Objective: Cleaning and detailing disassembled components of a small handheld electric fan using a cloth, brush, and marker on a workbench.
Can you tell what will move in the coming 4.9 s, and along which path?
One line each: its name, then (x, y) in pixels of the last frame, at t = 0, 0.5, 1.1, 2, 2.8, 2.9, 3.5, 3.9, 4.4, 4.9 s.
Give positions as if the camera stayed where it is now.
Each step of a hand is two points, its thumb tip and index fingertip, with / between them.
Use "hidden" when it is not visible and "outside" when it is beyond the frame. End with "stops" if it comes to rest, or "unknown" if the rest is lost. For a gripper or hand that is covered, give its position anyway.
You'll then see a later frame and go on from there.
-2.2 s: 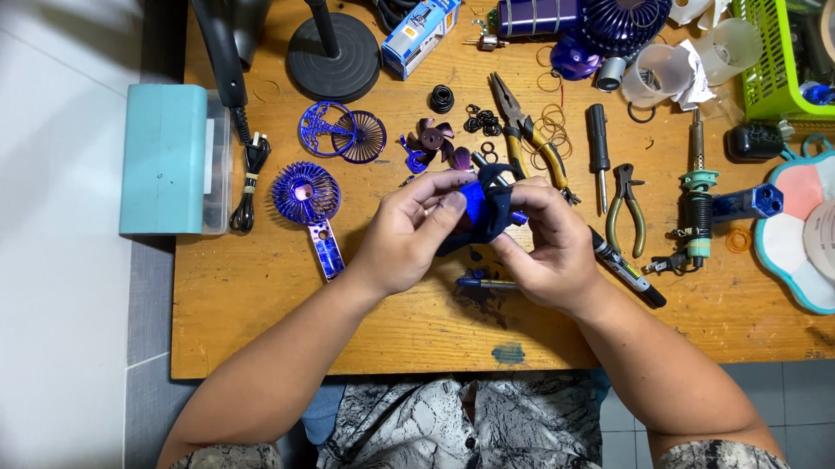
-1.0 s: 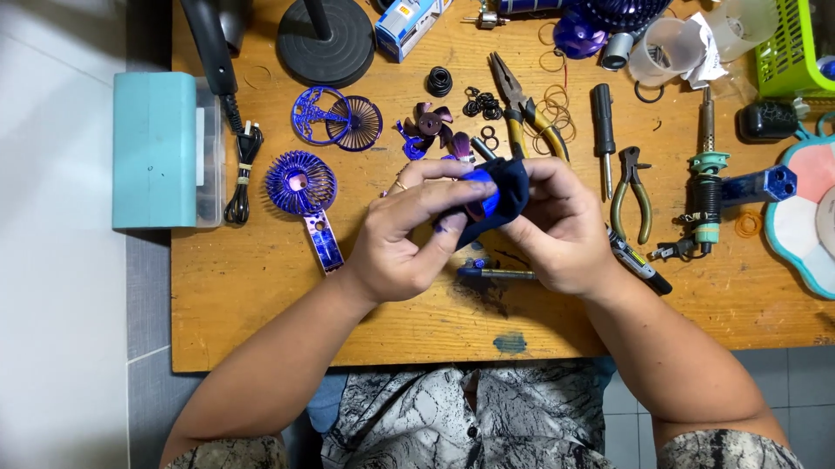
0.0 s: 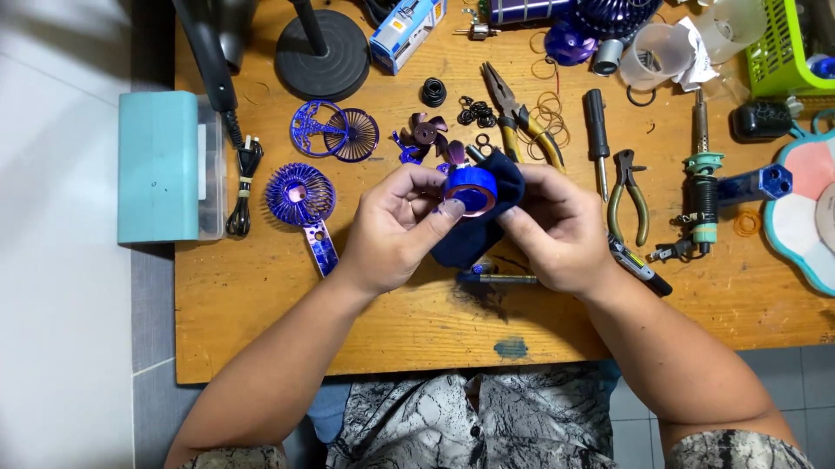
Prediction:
navy cleaning cloth: (491, 211) (477, 224) (488, 213) (496, 213) (500, 198) (497, 201) (494, 203) (498, 198) (509, 202) (497, 206)
left hand: (457, 208)/(454, 191) (463, 204)/(465, 188) (464, 206)/(472, 185) (465, 216)/(471, 191) (464, 204)/(481, 190) (460, 211)/(469, 185) (455, 208)/(462, 181) (464, 216)/(468, 186) (455, 211)/(461, 173) (465, 213)/(475, 196)
right hand: (501, 206)/(499, 172) (491, 216)/(489, 187) (498, 206)/(498, 169) (501, 202)/(494, 172) (495, 205)/(492, 172) (497, 203)/(494, 172) (489, 212)/(488, 182) (496, 205)/(493, 177) (501, 210)/(497, 191) (491, 214)/(490, 185)

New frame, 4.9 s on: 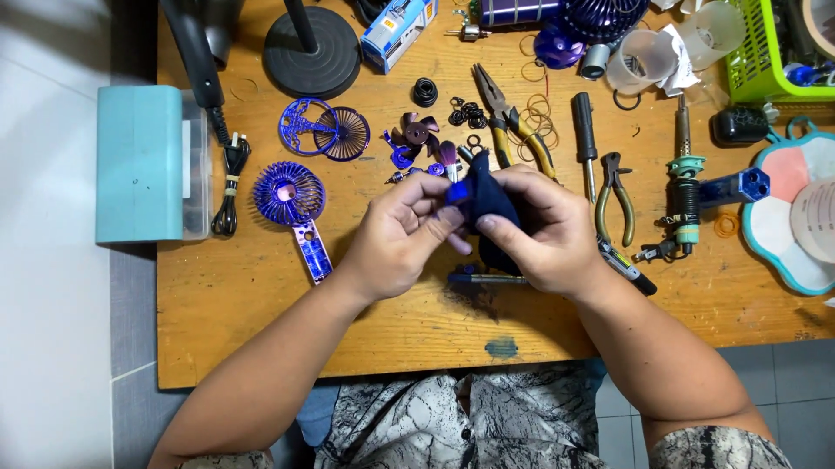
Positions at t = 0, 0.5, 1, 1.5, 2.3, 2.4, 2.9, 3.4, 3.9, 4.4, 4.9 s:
round blue plastic fan base cap: (461, 193) (462, 194) (467, 197) (466, 188) (466, 190) (466, 193) (458, 195) (446, 202) (448, 198) (428, 210) (433, 237)
navy cleaning cloth: (491, 206) (496, 211) (492, 217) (493, 211) (492, 207) (495, 206) (479, 216) (459, 218) (464, 230) (525, 209) (560, 191)
left hand: (460, 213)/(469, 197) (467, 214)/(471, 205) (472, 224)/(477, 213) (452, 209)/(462, 184) (453, 214)/(458, 187) (456, 216)/(461, 190) (440, 202)/(456, 181) (437, 195)/(454, 183) (444, 207)/(449, 174) (430, 227)/(440, 194) (438, 264)/(428, 227)
right hand: (485, 215)/(484, 186) (483, 213)/(491, 169) (492, 201)/(488, 176) (487, 209)/(494, 168) (489, 212)/(493, 174) (490, 214)/(494, 176) (475, 226)/(476, 192) (479, 230)/(461, 189) (481, 228)/(463, 218) (553, 184)/(549, 166) (605, 168)/(597, 129)

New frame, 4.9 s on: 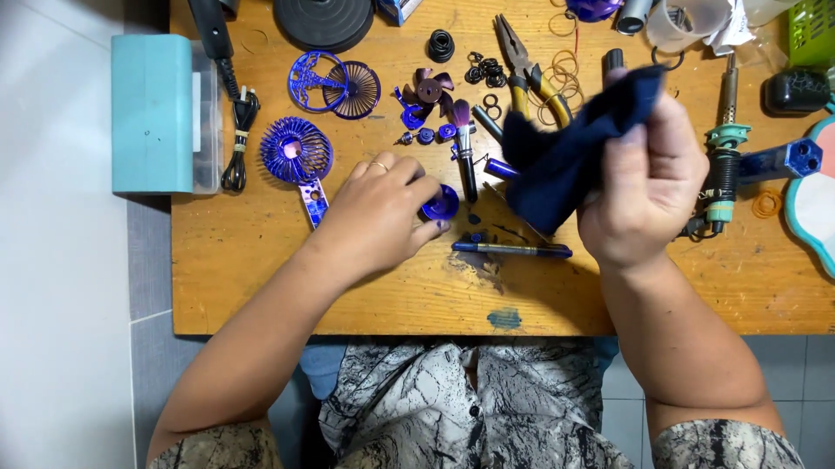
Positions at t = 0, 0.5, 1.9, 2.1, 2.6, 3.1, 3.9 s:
navy cleaning cloth: (574, 154) (513, 175) (569, 168) (574, 164) (533, 173) (501, 192) (495, 192)
blue ring grille with tower motif: (318, 82) (318, 82) (331, 77) (329, 57) (470, 149) (463, 159) (462, 184)
left hand: (444, 230)/(436, 193) (469, 177)/(482, 169) (356, 108)/(320, 55) (349, 91)/(318, 26) (492, 190)/(462, 111) (480, 201)/(461, 122) (450, 159)/(462, 171)
right hand: (625, 128)/(622, 84) (559, 140)/(548, 127) (523, 196)/(532, 133) (513, 194)/(521, 131) (508, 194)/(490, 164) (491, 172)/(485, 169) (501, 165)/(498, 182)

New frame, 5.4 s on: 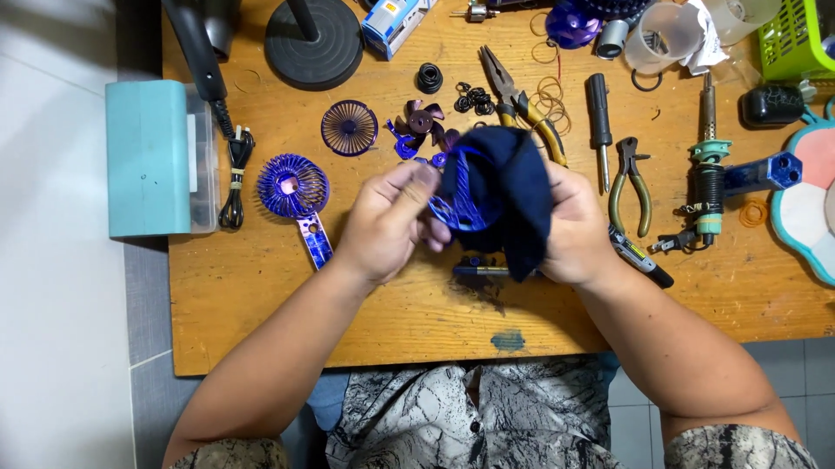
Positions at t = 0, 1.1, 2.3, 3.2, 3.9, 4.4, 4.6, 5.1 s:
navy cleaning cloth: (506, 195) (487, 172) (495, 184) (555, 157) (584, 168) stops
blue ring grille with tower motif: (463, 190) (443, 167) (384, 147) (351, 158) stops
small blue motor housing: (437, 159) (437, 159) (437, 159) (437, 160) (455, 182) (427, 159) (417, 156) (396, 140)
small gray metal cylinder: hidden hidden hidden hidden (472, 187) (466, 180) (475, 164) hidden
left hand: (427, 170)/(443, 186) (450, 193)/(445, 208) (419, 163)/(381, 131) (437, 177)/(433, 151) (460, 193)/(459, 175) (418, 157)/(430, 167) (402, 150)/(430, 165) (393, 146)/(397, 151)
right hand: (491, 189)/(496, 193) (501, 200)/(497, 188) (535, 172)/(503, 161) (548, 128)/(541, 94) (473, 186)/(467, 168) (472, 181)/(482, 177) (477, 169)/(494, 173) (457, 161)/(455, 162)

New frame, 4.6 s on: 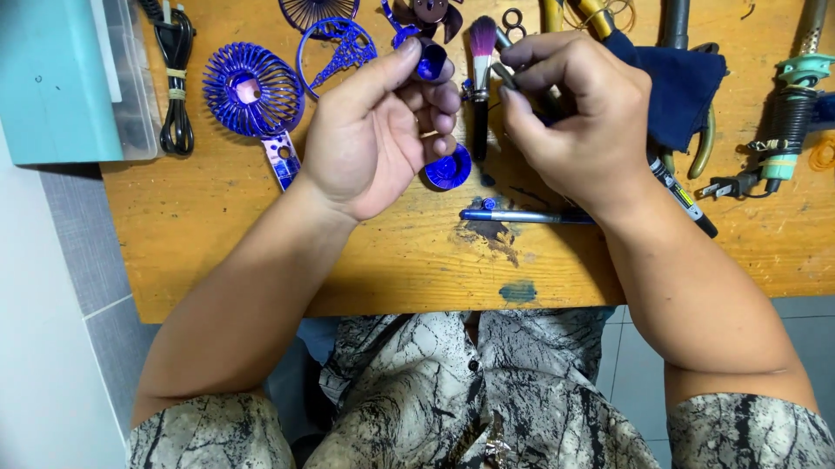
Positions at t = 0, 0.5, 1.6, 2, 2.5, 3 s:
small blue motor housing: (431, 61) (404, 30) (464, 126) (471, 174) (478, 180) (479, 178)
small gray metal cylinder: (505, 76) hidden (450, 85) stops
left hand: (408, 50)/(446, 75) (397, 42)/(402, 51) (461, 145)/(445, 127) (472, 188)/(472, 169) (471, 197)/(474, 173) (480, 193)/(479, 171)
right hand: (510, 83)/(534, 91) (479, 70)/(477, 71) (564, 89)/(557, 76) (545, 116)/(558, 97) (559, 115)/(569, 103) (601, 70)/(615, 65)

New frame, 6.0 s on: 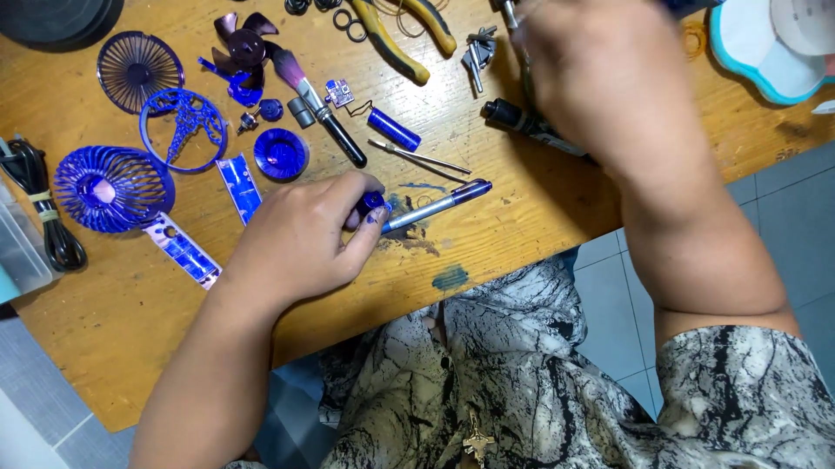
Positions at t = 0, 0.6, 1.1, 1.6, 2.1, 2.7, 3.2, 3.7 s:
small blue motor housing: (372, 203) (372, 200) (374, 196) (375, 193) (376, 192) (377, 190) (374, 191) (344, 169)
blue battery with wired circuit board: (394, 129) (394, 129) (394, 129) (408, 101) (404, 98) (397, 94) (402, 78) (373, 73)
cluster of metal screwdriver bits: (479, 55) (468, 92) (436, 106) (431, 92) (432, 101) (425, 105) (431, 79) (410, 76)
slim dark precision screwdriver: (513, 26) hidden hidden hidden hidden hidden hidden (516, 52)
left hand: (372, 221)/(373, 202) (375, 216)/(373, 195) (377, 210)/(376, 188) (379, 208)/(382, 183) (378, 209)/(380, 180) (377, 207)/(381, 181) (379, 207)/(378, 181) (352, 190)/(364, 161)
right hand: (529, 35)/(539, 45) (486, 89)/(474, 67) (478, 89)/(454, 71) (454, 100)/(443, 84) (460, 108)/(443, 89) (452, 105)/(441, 97) (464, 85)/(465, 75) (453, 16)/(455, 58)

